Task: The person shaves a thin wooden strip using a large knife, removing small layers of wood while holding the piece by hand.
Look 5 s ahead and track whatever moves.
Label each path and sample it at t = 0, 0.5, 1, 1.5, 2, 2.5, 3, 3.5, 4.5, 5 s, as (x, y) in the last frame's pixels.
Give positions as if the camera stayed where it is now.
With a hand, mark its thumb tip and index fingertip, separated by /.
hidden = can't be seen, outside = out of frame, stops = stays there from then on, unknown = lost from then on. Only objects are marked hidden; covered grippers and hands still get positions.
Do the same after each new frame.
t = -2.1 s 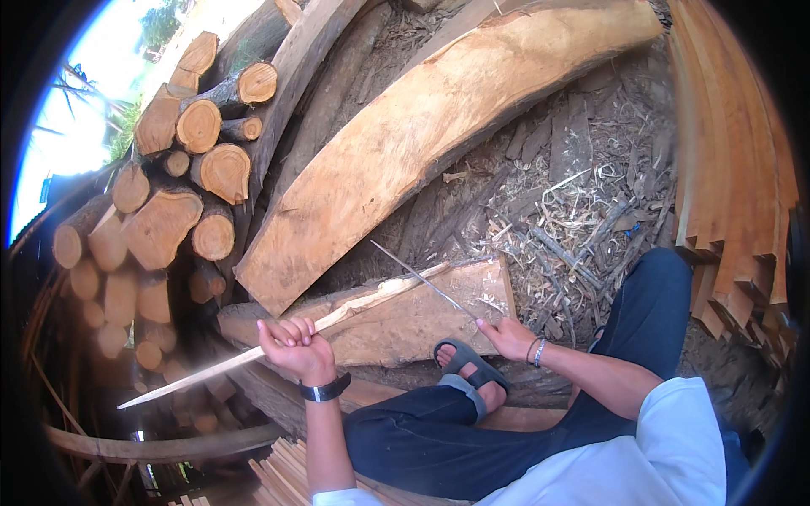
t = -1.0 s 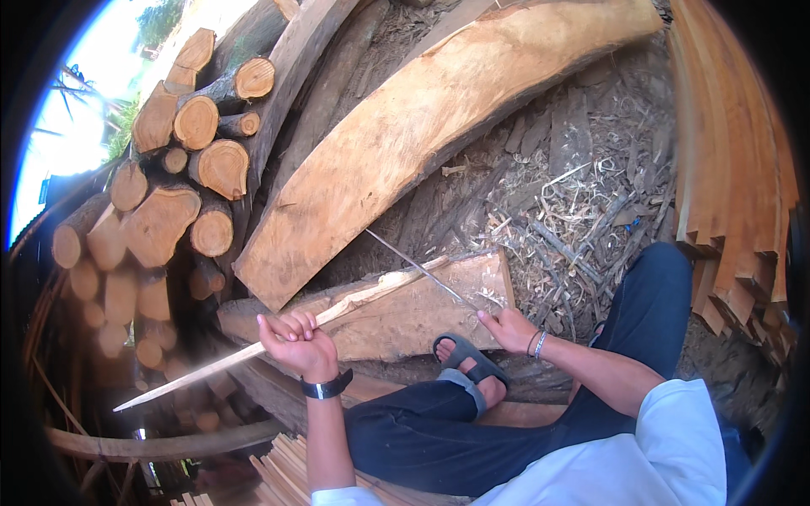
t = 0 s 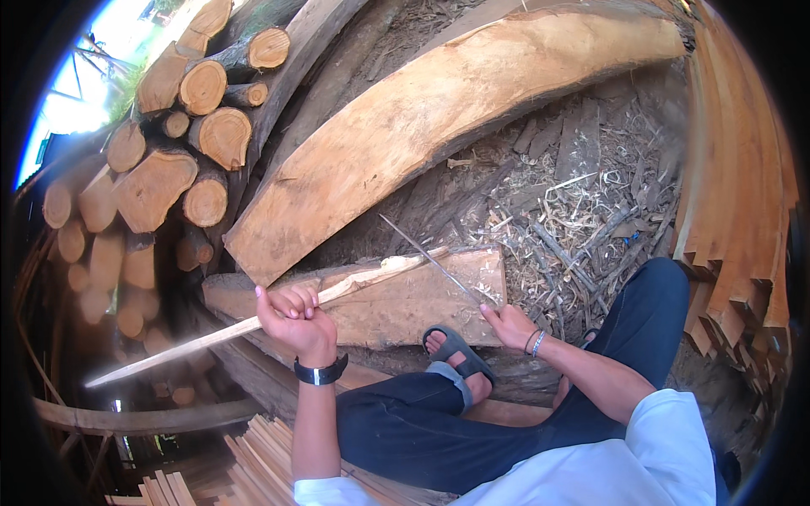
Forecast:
large long-bladed knife: (449, 275) (444, 273) (444, 279) (441, 277) (449, 280) (448, 276) (448, 278) (443, 271) (468, 270) (448, 278)

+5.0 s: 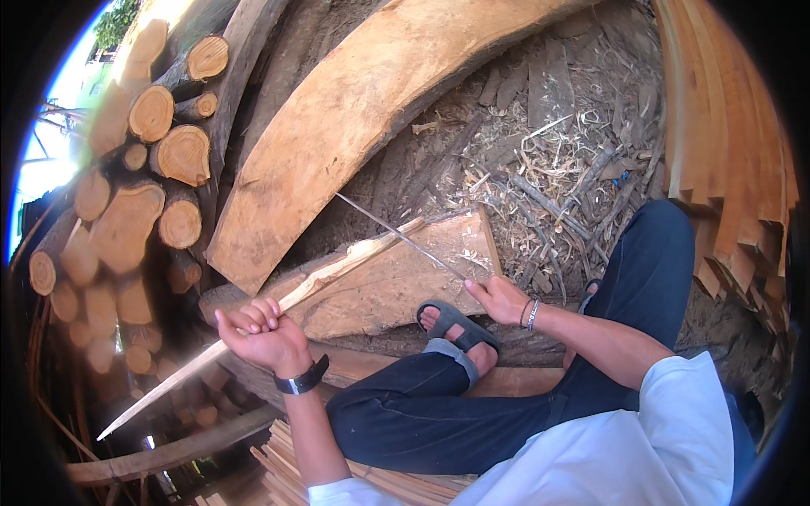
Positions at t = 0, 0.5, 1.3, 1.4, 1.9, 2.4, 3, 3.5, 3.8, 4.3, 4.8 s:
large long-bladed knife: (427, 253) (428, 250) (432, 246) (434, 253) (447, 237) (435, 237) (431, 244) (433, 240) (432, 237) (430, 250) (429, 243)
right hand: (465, 282)/(493, 304) (466, 281)/(492, 302) (467, 277)/(497, 301) (467, 277)/(498, 301) (474, 267)/(496, 303) (469, 268)/(493, 305) (467, 269)/(494, 308) (468, 267)/(496, 302) (467, 266)/(493, 302) (466, 273)/(495, 308) (463, 273)/(492, 303)

